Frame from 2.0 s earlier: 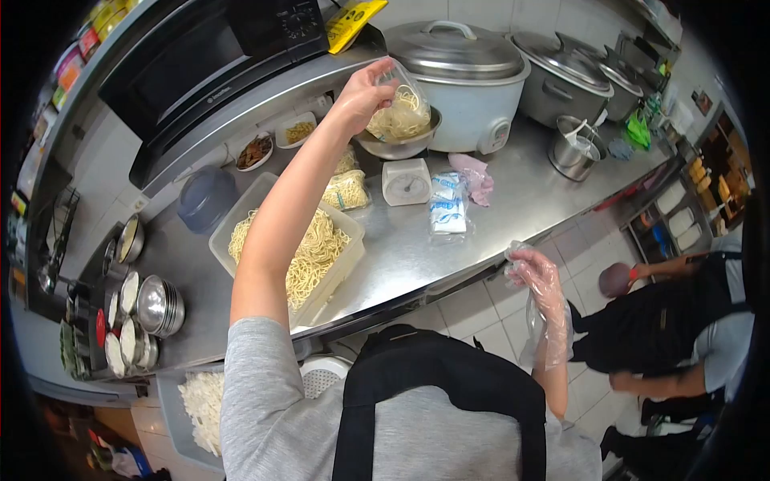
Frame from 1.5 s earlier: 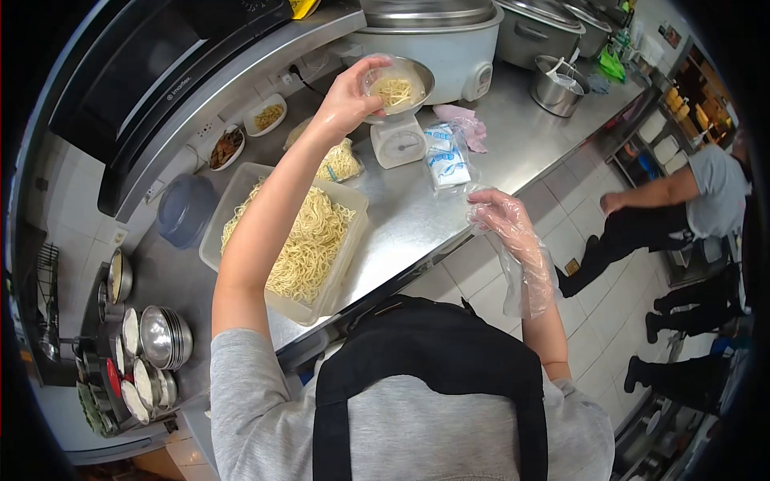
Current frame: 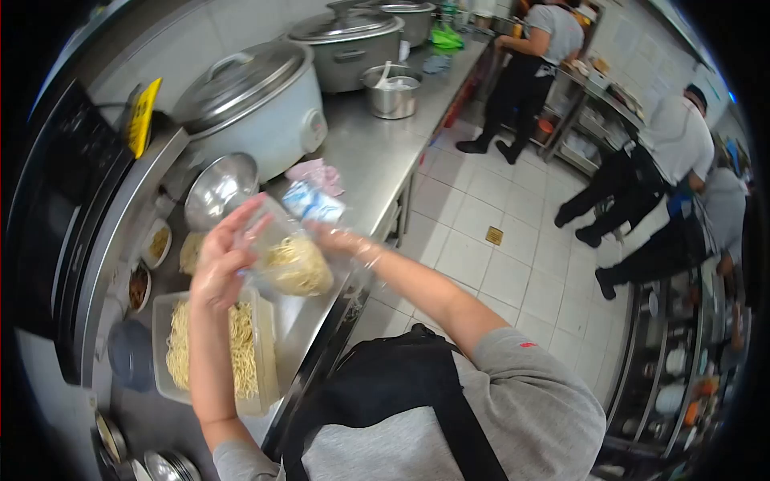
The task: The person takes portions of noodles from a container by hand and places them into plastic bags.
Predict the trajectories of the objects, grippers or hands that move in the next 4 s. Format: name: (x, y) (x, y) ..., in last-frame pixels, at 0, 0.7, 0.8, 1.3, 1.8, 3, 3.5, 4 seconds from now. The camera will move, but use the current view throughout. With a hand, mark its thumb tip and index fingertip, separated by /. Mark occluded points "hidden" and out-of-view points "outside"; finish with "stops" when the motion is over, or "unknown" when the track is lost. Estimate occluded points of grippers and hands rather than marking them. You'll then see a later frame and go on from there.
clear plastic bag of noodles: (290, 256) (290, 259) (290, 269) (290, 383) (252, 405) (273, 332) (274, 326) (289, 295)
wide stainless steel bowl: (221, 191) (221, 191) (221, 191) (221, 191) (221, 191) (204, 201) (221, 187) (224, 185)
left hand: (251, 260)/(258, 201) (275, 259)/(256, 225) (280, 279)/(261, 242) (299, 405)/(251, 369) (263, 428)/(221, 392) (269, 351)/(246, 301) (268, 338)/(244, 293) (281, 313)/(265, 290)
right hand: (304, 247)/(300, 225) (312, 235)/(301, 224) (292, 224)/(281, 213) (206, 254)/(202, 238) (193, 305)/(198, 300) (190, 177)/(190, 171) (240, 217)/(227, 208) (303, 253)/(300, 246)

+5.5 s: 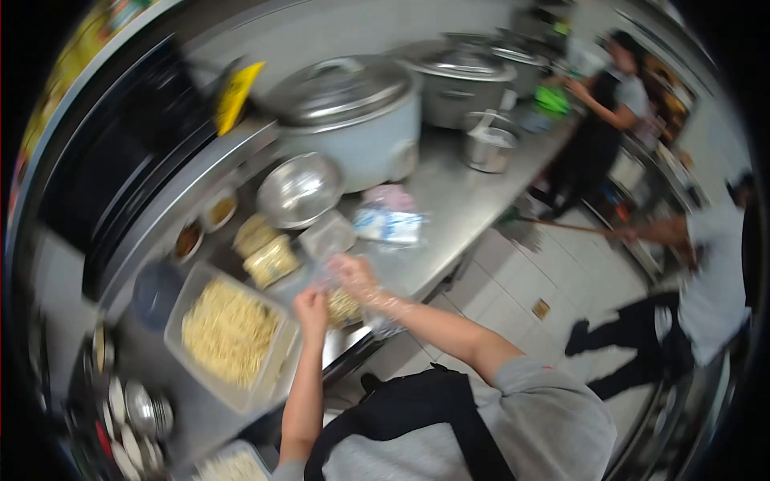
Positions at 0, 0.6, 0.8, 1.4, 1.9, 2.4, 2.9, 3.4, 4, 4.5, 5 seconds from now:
clear plastic bag of noodles: (340, 303) (356, 307) (357, 305) (345, 314) (345, 311) (347, 307) (353, 309) (353, 302) (355, 300) (352, 300) (358, 296)
left hand: (322, 286)/(324, 293) (343, 301)/(344, 302) (342, 300)/(339, 302) (331, 309)/(331, 298) (332, 301)/(341, 304) (343, 297)/(343, 297) (345, 301)/(342, 298) (342, 295)/(341, 292) (342, 296)/(341, 290) (338, 296)/(340, 293) (343, 287)/(345, 289)
right hand: (331, 266)/(331, 266) (345, 273)/(352, 266) (365, 278)/(361, 257) (344, 296)/(352, 293) (343, 309)/(341, 290) (345, 292)/(351, 289) (349, 292)/(354, 284) (668, 242)/(662, 235) (665, 358)/(658, 358) (545, 322)/(540, 318) (391, 318)/(403, 278)

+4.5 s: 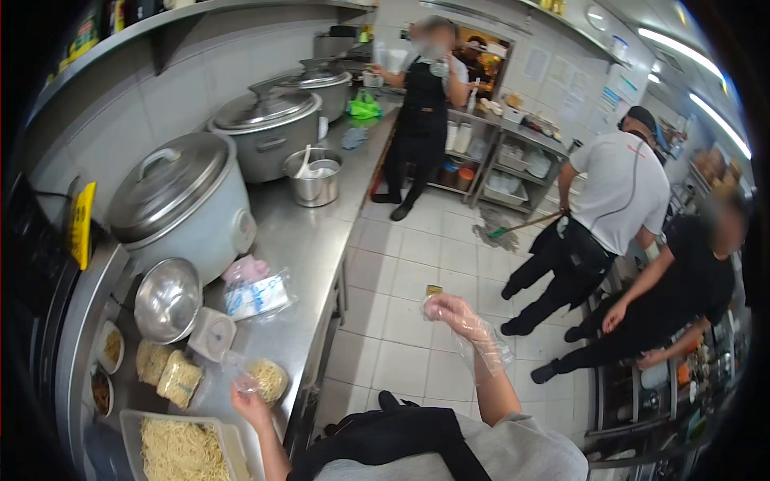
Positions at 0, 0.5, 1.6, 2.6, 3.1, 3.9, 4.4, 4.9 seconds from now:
left hand: (249, 383)/(249, 379) (248, 373)/(251, 373) (252, 385)/(246, 376) (241, 370)/(239, 367) (250, 379)/(257, 379) (271, 402)/(274, 401) (260, 376)/(254, 370) (254, 376)/(258, 375)
right hand: (434, 309)/(429, 308) (302, 379)/(291, 339) (256, 377)/(258, 370) (239, 360)/(239, 354) (258, 371)/(256, 367) (277, 391)/(276, 386) (258, 368)/(258, 359) (255, 366)/(258, 360)

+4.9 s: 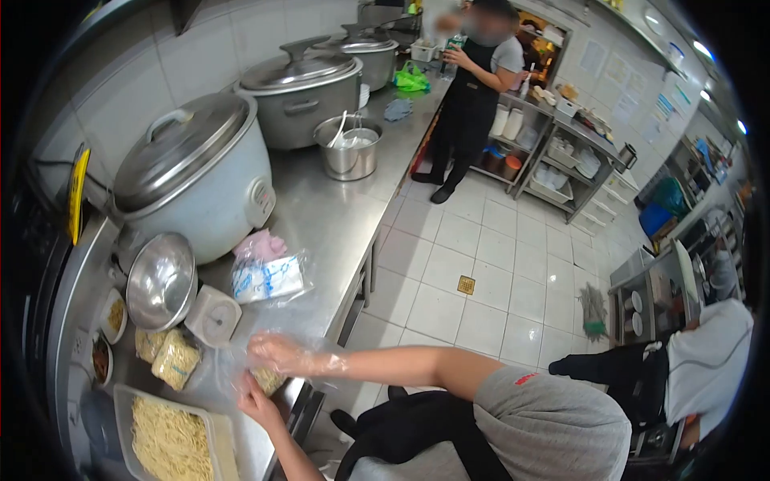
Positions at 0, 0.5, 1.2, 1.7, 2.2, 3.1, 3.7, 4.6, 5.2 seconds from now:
clear plastic bag of noodles: (262, 375) (240, 392) (261, 398) (250, 383) (173, 356) (174, 362) stops
left hand: (251, 376)/(256, 373) (245, 406)/(244, 404) (258, 424)/(229, 420) (253, 406)/(229, 376) (187, 389)/(171, 372) (510, 276)/(483, 223) (489, 74)/(459, 58) (463, 131)/(456, 119) (426, 217)/(410, 197)
right hand: (252, 365)/(257, 357) (251, 385)/(243, 381) (249, 376)/(255, 373) (274, 325)/(285, 329) (449, 368)/(452, 368) (504, 254)/(528, 230) (487, 95)/(521, 79) (463, 157)/(462, 162) (534, 197)/(527, 199)

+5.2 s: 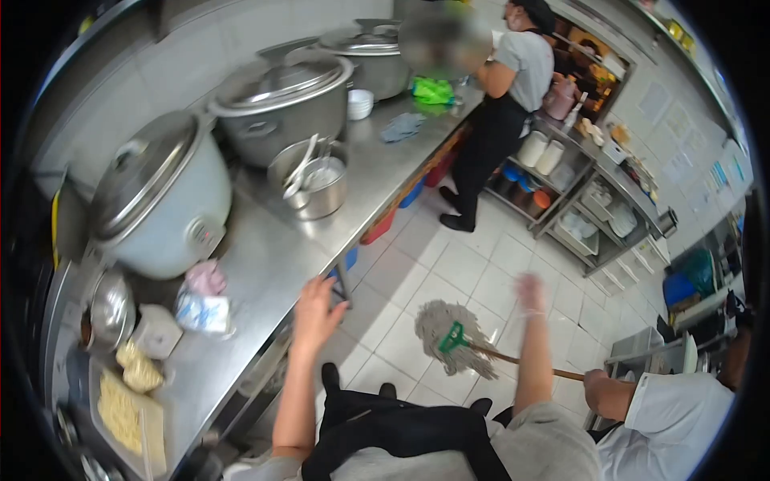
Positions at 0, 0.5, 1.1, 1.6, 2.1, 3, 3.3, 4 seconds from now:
pink cloth: (205, 278) (205, 278) (205, 278) (205, 278) (205, 278) (203, 278) (208, 291) (204, 298)
left hand: (345, 306)/(333, 278) (182, 455)/(163, 432) (116, 435)/(105, 420) (143, 424)/(122, 406) (133, 426)/(114, 406) (218, 290)/(210, 274) (203, 281)/(198, 278) (183, 427)/(176, 401)
right hand: (532, 275)/(525, 272) (253, 300)/(233, 286) (141, 420)/(135, 408) (292, 435)/(298, 424) (249, 419)/(250, 409) (367, 370)/(370, 362) (324, 367)/(329, 355) (242, 433)/(244, 418)

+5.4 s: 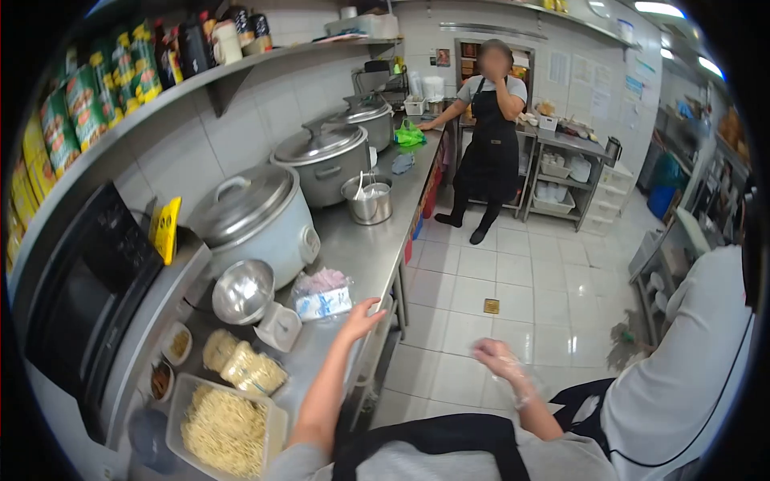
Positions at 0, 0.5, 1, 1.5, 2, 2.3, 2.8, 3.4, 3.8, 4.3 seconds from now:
empty clear plastic bag: hidden hidden hidden (324, 310) (322, 314) (302, 324) (328, 368) (436, 344) (391, 345) (379, 361)
left hand: (384, 313)/(378, 301) (331, 314)/(328, 317) (341, 313)/(330, 313) (327, 310)/(322, 311) (315, 302)/(311, 307) (270, 339)/(273, 338) (313, 401)/(280, 383) (359, 364)/(348, 355) (389, 363)/(386, 357) (371, 370)/(368, 368)
right hand: (476, 353)/(478, 350) (514, 363)/(516, 361) (504, 344)/(505, 340) (504, 330)/(503, 326) (445, 334)/(443, 329) (373, 348)/(366, 337) (329, 361)/(322, 356) (467, 329)/(468, 328) (416, 343)/(419, 339) (436, 327)/(439, 323)

